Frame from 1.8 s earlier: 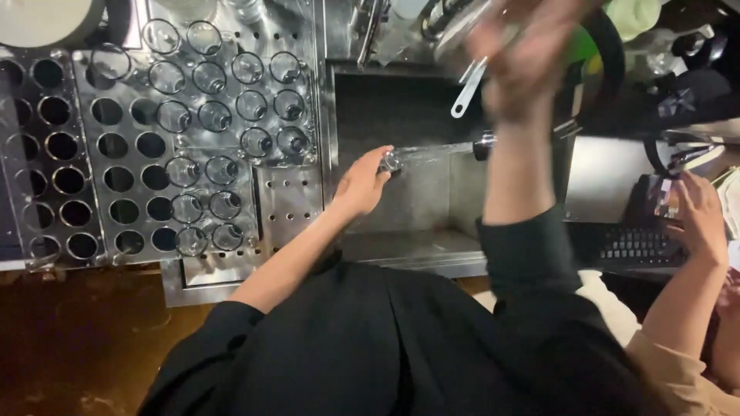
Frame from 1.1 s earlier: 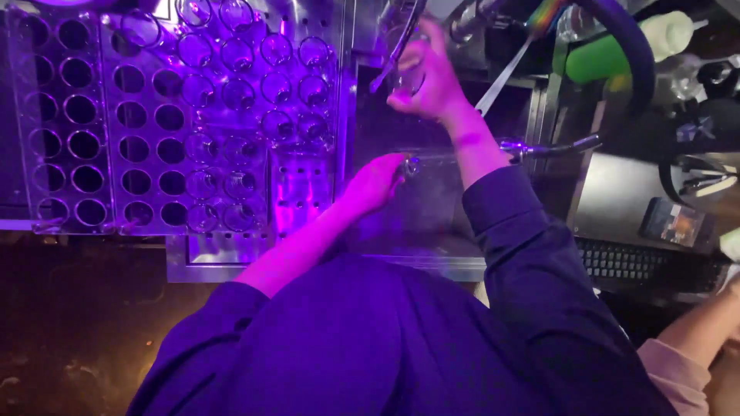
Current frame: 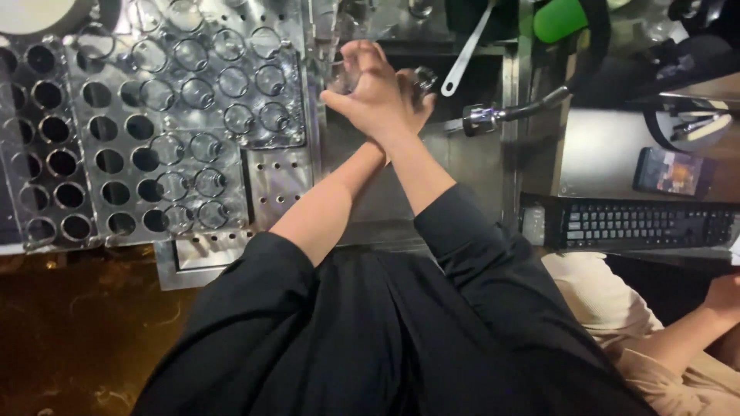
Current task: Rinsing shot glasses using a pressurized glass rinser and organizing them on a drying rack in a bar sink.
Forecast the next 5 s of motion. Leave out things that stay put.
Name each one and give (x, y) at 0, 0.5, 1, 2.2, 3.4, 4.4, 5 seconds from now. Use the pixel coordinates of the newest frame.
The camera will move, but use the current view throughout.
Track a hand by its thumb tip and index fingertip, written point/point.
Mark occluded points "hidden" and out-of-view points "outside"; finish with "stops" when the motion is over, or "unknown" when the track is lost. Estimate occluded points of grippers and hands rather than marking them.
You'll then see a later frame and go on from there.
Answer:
clear shot glass: (421, 81) (483, 37) (455, 95) (376, 176) (367, 176) stops
tall clear drinking glass: (340, 72) (346, 65) (354, 72) (348, 97) stops
left hand: (433, 102)/(426, 86) (477, 48)/(478, 26) (398, 75)/(414, 51) (360, 165)/(359, 167) (353, 163)/(353, 168) stops
right hand: (327, 91)/(345, 59) (335, 90)/(349, 53) (336, 91)/(350, 52) (339, 130)/(353, 98) stops

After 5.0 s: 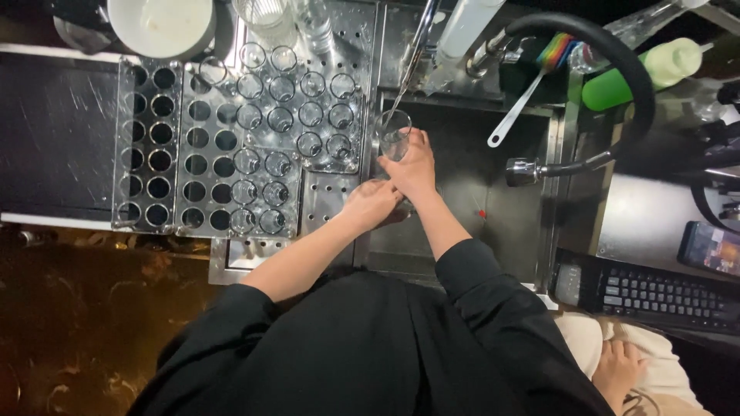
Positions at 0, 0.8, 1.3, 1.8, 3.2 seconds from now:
tall clear drinking glass: (394, 135) (391, 134) (394, 133) (394, 134) (397, 119)
left hand: (396, 191)/(388, 201) (395, 194)/(390, 200) (399, 187)/(391, 195) (396, 193)/(392, 201) (403, 217)/(404, 193)
right hand: (382, 160)/(403, 133) (380, 157)/(402, 130) (379, 155)/(399, 129) (380, 155)/(402, 129) (382, 146)/(406, 118)

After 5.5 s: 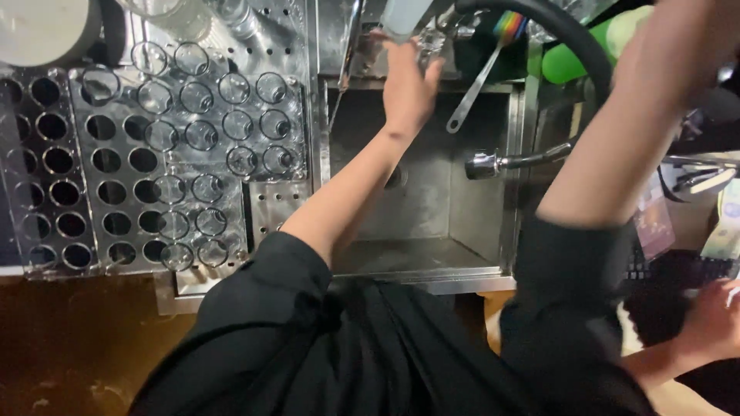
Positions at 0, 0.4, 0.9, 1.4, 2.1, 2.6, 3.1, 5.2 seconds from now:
clear shot glass: (431, 45) (422, 63) (321, 238) hidden hidden (94, 135) stops
left hand: (438, 61)/(420, 46) (427, 84)/(412, 65) (339, 248)/(332, 206) (116, 162)/(86, 122) (262, 200)/(264, 189) (379, 218)/(380, 212) (391, 160)/(395, 174) (388, 165)/(385, 176)

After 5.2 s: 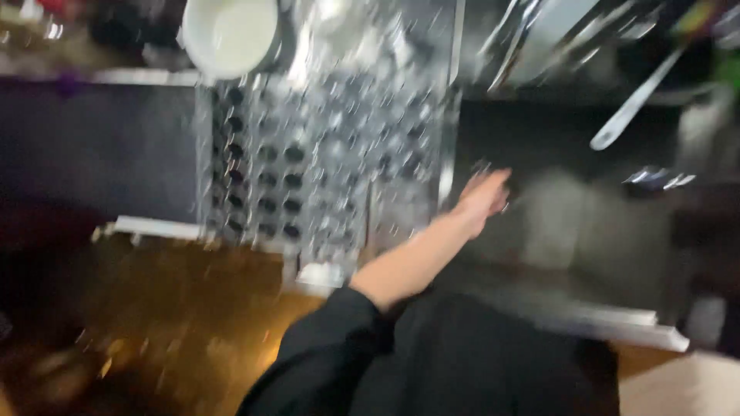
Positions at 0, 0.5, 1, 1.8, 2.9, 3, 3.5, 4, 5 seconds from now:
clear shot glass: (490, 185) (488, 175) (484, 175) (493, 164) (502, 163) (502, 162) (508, 163) (497, 166) (488, 158)
black flexible faucet with chrome spray head: (647, 180) (647, 180) (647, 180) (647, 180) (562, 197) (558, 196) (564, 196) (569, 196) (604, 185)
left hand: (503, 168)/(495, 180) (500, 169)/(494, 180) (495, 163)/(497, 163) (492, 141)/(499, 154) (493, 141)/(505, 145) (492, 141)/(506, 145) (504, 145)/(518, 155) (492, 142)/(507, 157) (475, 137)/(496, 152)

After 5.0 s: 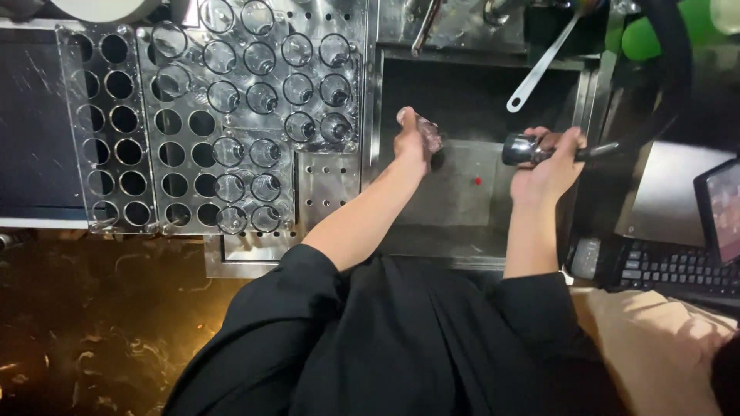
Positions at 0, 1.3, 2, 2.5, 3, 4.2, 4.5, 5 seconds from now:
clear shot glass: (421, 128) (433, 131) (433, 117) (419, 100) (212, 88) hidden hidden (129, 37)
clear shot glass: hidden hidden hidden hidden (417, 158) (428, 152) (434, 160) (462, 155)
left hand: (407, 107)/(428, 121) (411, 113)/(436, 125) (448, 123)/(440, 98) (429, 123)/(420, 82) (221, 101)/(204, 65) (115, 34)/(123, 38) (245, 92)/(261, 99) (446, 149)/(438, 136)
right hand: (578, 128)/(561, 143) (496, 112)/(506, 87) (446, 153)/(444, 148) (420, 164)/(420, 142) (423, 159)/(424, 152) (441, 153)/(439, 155) (456, 153)/(450, 155) (485, 147)/(473, 151)

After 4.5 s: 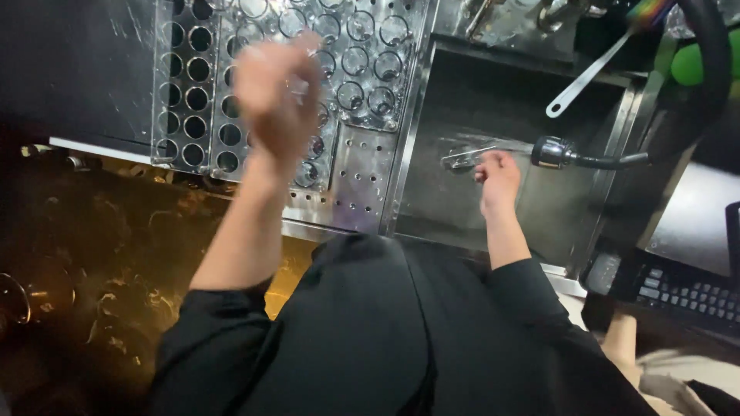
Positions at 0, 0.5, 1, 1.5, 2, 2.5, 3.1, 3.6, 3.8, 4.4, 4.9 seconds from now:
clear shot glass: (465, 159) (493, 156) (493, 156) (502, 154) (497, 154) (496, 154) (490, 138) (498, 151) (487, 142) (451, 134) (213, 68)
left hand: (314, 52)/(325, 61) (478, 144)/(473, 133) (475, 133)/(468, 158) (482, 149)/(482, 140) (483, 144)/(474, 154) (476, 151)/(483, 132) (487, 131)/(485, 115) (481, 127)/(481, 119) (484, 133)/(485, 113) (450, 142)/(443, 100) (263, 99)/(210, 53)
right hand: (487, 156)/(481, 157) (517, 153)/(504, 155) (501, 160)/(494, 160) (503, 153)/(504, 155) (500, 153)/(509, 150) (505, 166)/(512, 157) (496, 164)/(512, 154) (500, 157)/(506, 153) (495, 163)/(496, 156) (465, 164)/(477, 138) (511, 105)/(524, 83)

